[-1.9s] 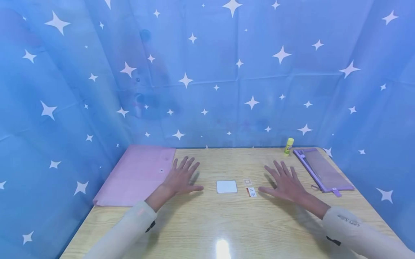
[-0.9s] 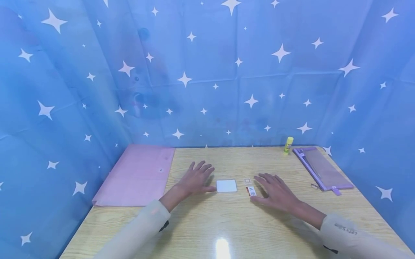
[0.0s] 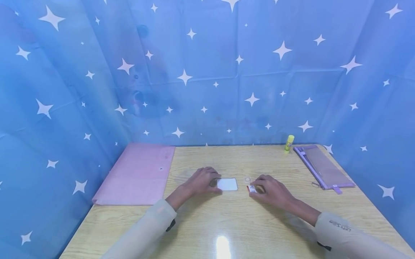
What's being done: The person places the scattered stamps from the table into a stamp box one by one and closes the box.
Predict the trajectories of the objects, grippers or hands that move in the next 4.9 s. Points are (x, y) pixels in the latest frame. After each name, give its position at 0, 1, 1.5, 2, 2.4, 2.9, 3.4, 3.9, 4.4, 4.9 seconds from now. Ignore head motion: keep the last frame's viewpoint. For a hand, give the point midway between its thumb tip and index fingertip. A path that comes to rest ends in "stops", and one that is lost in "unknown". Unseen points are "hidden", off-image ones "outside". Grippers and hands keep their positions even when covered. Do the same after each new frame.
white and red stamp: (252, 189) (251, 189) (251, 190) (249, 189) (249, 189) (249, 188) (249, 188) (248, 188) (240, 183) (234, 181)
right hand: (256, 190) (256, 190) (256, 191) (255, 190) (255, 190) (256, 189) (255, 188) (254, 186) (247, 181) (241, 178)

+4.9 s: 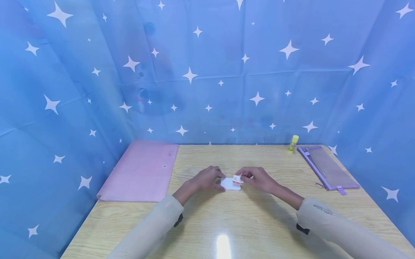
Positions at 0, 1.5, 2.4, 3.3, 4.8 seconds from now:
white and red stamp: (238, 180) (226, 183) stops
right hand: (245, 177) (232, 181) (232, 182) (233, 182) (249, 173)

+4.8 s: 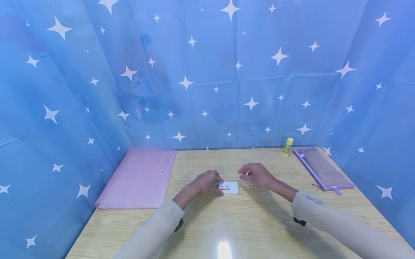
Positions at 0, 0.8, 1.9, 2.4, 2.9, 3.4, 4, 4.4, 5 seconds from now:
right hand: (245, 176) (254, 180) (255, 183) (257, 183) (254, 184) (253, 184) (252, 184) (252, 184) (248, 180)

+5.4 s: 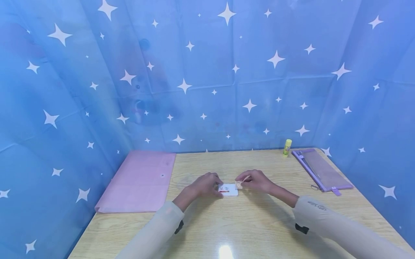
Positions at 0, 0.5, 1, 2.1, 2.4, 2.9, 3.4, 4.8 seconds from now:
left hand: (228, 191) (228, 191) (228, 191) (228, 191) (228, 191) (228, 192) (227, 189) (198, 184)
right hand: (244, 182) (241, 183) (239, 186) (239, 188) (240, 188) (240, 187) (239, 184) (220, 184)

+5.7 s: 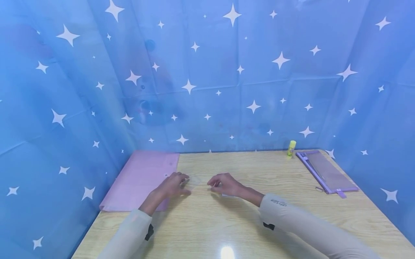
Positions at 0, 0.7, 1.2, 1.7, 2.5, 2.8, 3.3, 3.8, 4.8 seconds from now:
clear plastic box lid: (193, 181) (199, 186) (198, 187) (198, 188) (204, 187) (211, 184) (221, 184) (229, 186) (232, 189)
left hand: (195, 185) (201, 189) (199, 191) (200, 191) (206, 188) (213, 186) (224, 185) (230, 187) (232, 191)
right hand: (216, 188) (211, 187) (207, 188) (206, 191) (213, 188) (220, 186) (231, 186) (238, 188) (240, 193)

